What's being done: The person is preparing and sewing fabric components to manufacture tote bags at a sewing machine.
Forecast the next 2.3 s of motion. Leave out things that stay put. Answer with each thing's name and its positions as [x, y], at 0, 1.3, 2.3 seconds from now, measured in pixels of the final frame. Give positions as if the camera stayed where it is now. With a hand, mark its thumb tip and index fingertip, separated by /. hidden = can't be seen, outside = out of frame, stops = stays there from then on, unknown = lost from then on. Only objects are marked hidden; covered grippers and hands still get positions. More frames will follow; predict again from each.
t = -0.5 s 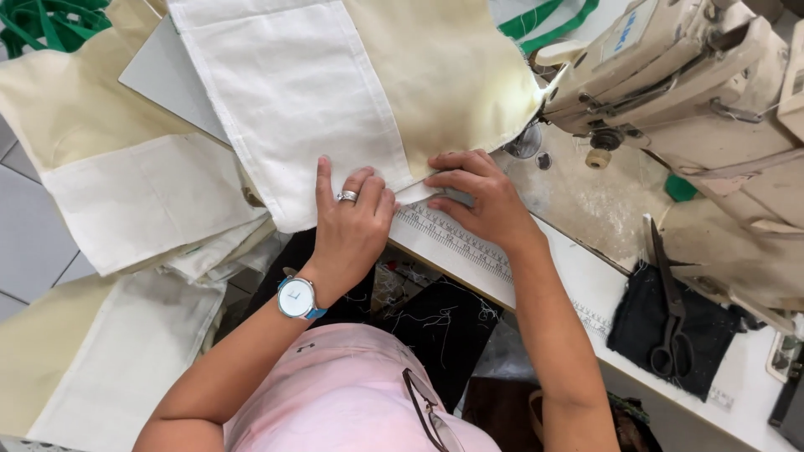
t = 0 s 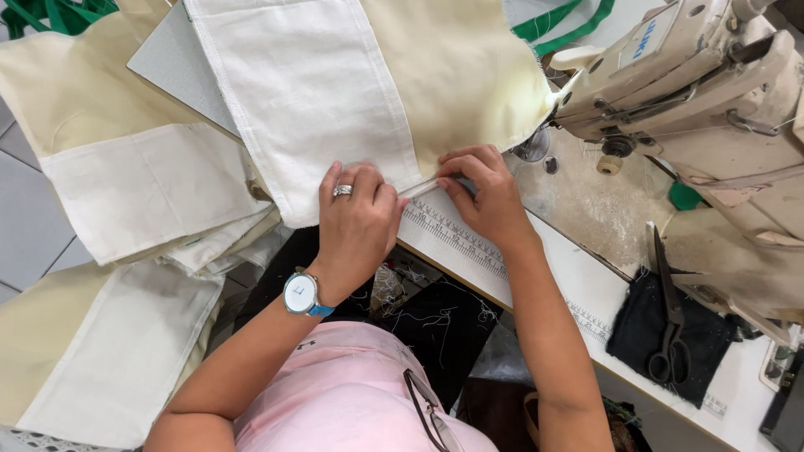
left hand: [405, 198]/[385, 201] [405, 199]/[405, 196] [380, 189]/[361, 185]

